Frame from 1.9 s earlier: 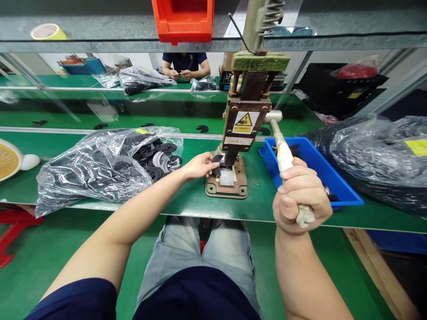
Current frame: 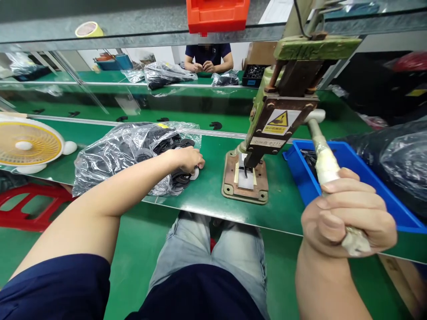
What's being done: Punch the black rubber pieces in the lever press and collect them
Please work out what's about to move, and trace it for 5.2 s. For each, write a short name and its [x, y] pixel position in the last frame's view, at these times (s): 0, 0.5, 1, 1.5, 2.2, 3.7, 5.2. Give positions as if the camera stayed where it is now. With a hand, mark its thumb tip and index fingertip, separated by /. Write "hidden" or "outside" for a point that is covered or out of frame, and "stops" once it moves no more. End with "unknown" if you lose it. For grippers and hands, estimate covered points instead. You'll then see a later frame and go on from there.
press lever with taped handle: [327, 166] [329, 167] [329, 167] [329, 166] outside stops
curved black rubber piece: [246, 171] [246, 171] [246, 171] [246, 171] [243, 173] [259, 207] hidden
curved black rubber piece: hidden [226, 162] [238, 163] [237, 165] [233, 171] [248, 203] hidden
left hand: [193, 174]/[200, 170] [233, 167]/[226, 162] [242, 165]/[235, 165] [244, 167]/[233, 165] [242, 169]/[230, 170] [258, 202]/[247, 197] [229, 198]/[226, 201]
right hand: [326, 213]/[330, 220] [326, 213]/[330, 220] [325, 213]/[329, 220] [329, 212]/[330, 221] [330, 164]/[349, 143] [263, 214]/[261, 206] [333, 152]/[338, 149]

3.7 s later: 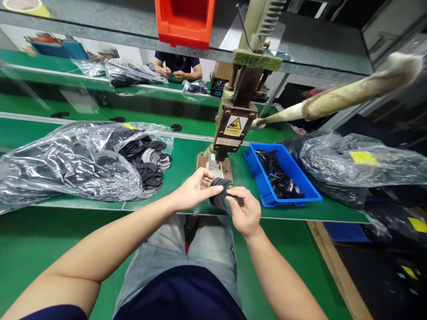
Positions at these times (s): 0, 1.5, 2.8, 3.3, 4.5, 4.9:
press lever with taped handle: [330, 101] [330, 101] [330, 101] [330, 101] [266, 153] [267, 154]
thin black plastic strip: hidden hidden [221, 202] [220, 199] [216, 165] [216, 165]
left hand: [223, 188]/[215, 186] [201, 191]/[199, 195] [218, 207]/[222, 198] [210, 198]/[214, 194] [174, 152]/[175, 147] [151, 156]/[146, 150]
right hand: [228, 199]/[227, 192] [274, 150]/[277, 147] [225, 206]/[227, 191] [226, 202]/[228, 185] [263, 180]/[266, 189] [262, 180]/[266, 190]

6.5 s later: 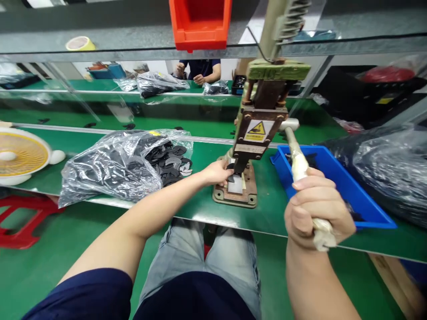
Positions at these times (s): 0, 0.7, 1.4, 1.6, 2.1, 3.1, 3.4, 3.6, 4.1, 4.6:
press lever with taped handle: [300, 166] [299, 165] [297, 165] [298, 166] [297, 166] [297, 166] [297, 165] [300, 163] [391, 98] [391, 98]
thin black plastic strip: [235, 174] [235, 174] [235, 174] [235, 174] [235, 174] [235, 174] [235, 174] [235, 174] [229, 186] [236, 205]
curved black rubber piece: [230, 171] [233, 175] [233, 175] [233, 175] [233, 175] [233, 175] [233, 175] [233, 175] [228, 185] [230, 203]
curved black rubber piece: hidden hidden [201, 159] [211, 165] [217, 169] [225, 170] [225, 170] [225, 171] [216, 183] [220, 200]
left hand: [237, 174]/[233, 171] [183, 173]/[184, 165] [208, 161]/[197, 161] [217, 169]/[205, 169] [222, 170]/[215, 169] [231, 169]/[221, 171] [231, 170]/[221, 171] [231, 170]/[223, 172] [223, 181]/[212, 185] [229, 200]/[214, 200]
right hand: [291, 204]/[299, 213] [291, 203]/[300, 212] [290, 203]/[301, 212] [291, 204]/[300, 212] [292, 204]/[298, 211] [291, 204]/[303, 213] [295, 206]/[302, 214] [308, 200]/[312, 201] [246, 189]/[251, 177] [230, 207]/[230, 200]

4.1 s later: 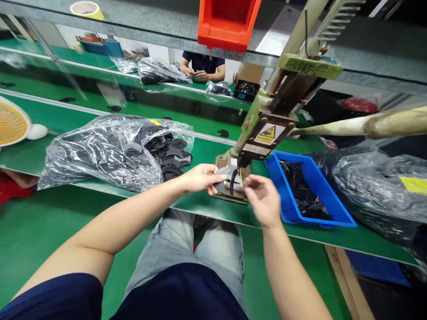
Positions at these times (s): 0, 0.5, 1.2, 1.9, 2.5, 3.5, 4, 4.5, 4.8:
thin black plastic strip: [235, 182] [239, 200] [239, 202] [247, 206] [249, 208] hidden hidden hidden hidden
curved black rubber piece: [233, 181] [233, 198] [234, 198] [240, 204] [242, 205] hidden hidden hidden hidden
curved black rubber piece: [222, 179] [224, 195] [228, 200] [231, 202] [233, 203] hidden hidden hidden hidden
left hand: [230, 177]/[217, 180] [235, 194]/[219, 194] [235, 196]/[223, 203] [239, 197]/[221, 202] [244, 202]/[234, 196] [218, 194]/[215, 197] [217, 194]/[216, 197] [218, 194]/[216, 198] [220, 196]/[216, 200]
right hand: [250, 186]/[255, 176] [231, 202]/[231, 196] [235, 206]/[233, 199] [242, 208]/[242, 201] [245, 210]/[244, 205] [272, 145]/[272, 148] unknown

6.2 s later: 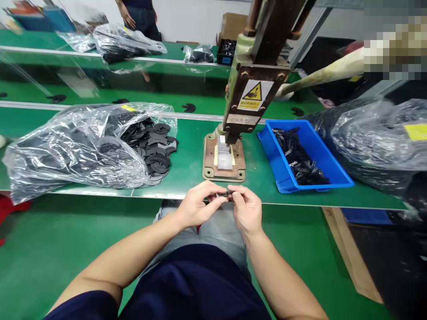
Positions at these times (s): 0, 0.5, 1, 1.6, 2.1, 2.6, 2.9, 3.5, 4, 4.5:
press lever with taped handle: [347, 68] [347, 68] [319, 101] [293, 133] [295, 134] [296, 135] [297, 136] [298, 137] [297, 132] [297, 132]
thin black plastic strip: [222, 195] [220, 193] [224, 149] stops
curved black rubber piece: hidden hidden hidden hidden hidden [183, 133] [216, 145] [220, 145] [225, 151] [225, 151]
left hand: [224, 200]/[227, 192] [218, 196]/[222, 192] [217, 150]/[221, 149] [215, 149]/[219, 148] [156, 140]/[161, 131] [187, 137]/[181, 137] [224, 143]/[213, 145] [226, 148]/[221, 149] [217, 152]/[219, 150] [170, 140]/[175, 131]

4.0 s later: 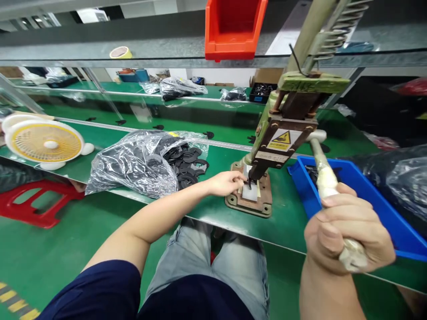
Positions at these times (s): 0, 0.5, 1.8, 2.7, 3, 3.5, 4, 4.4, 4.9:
press lever with taped handle: [327, 180] [328, 180] [325, 181] [420, 153] outside stops
thin black plastic strip: [252, 181] [252, 181] [252, 181] [252, 183] [248, 188] [251, 215] [250, 216] [247, 217] [253, 221]
curved black rubber piece: [249, 182] [249, 182] [249, 182] [249, 180] [245, 188] [249, 214] [243, 211] [240, 211] [244, 220]
curved black rubber piece: hidden hidden [241, 175] [240, 177] [233, 184] [237, 205] [232, 206] [234, 214] [235, 219]
left hand: [242, 183]/[243, 181] [199, 164]/[204, 157] [247, 178]/[240, 179] [249, 178]/[239, 180] [242, 184]/[227, 187] [245, 210]/[235, 212] [244, 207]/[230, 208] [241, 210]/[226, 214] [249, 212]/[233, 208]
right hand: [318, 221]/[327, 231] [323, 223]/[327, 232] [327, 224]/[328, 232] [420, 185]/outside [277, 195]/[286, 181] [239, 214]/[243, 210] [243, 217]/[243, 209] [243, 223]/[240, 216] [251, 226]/[249, 220]

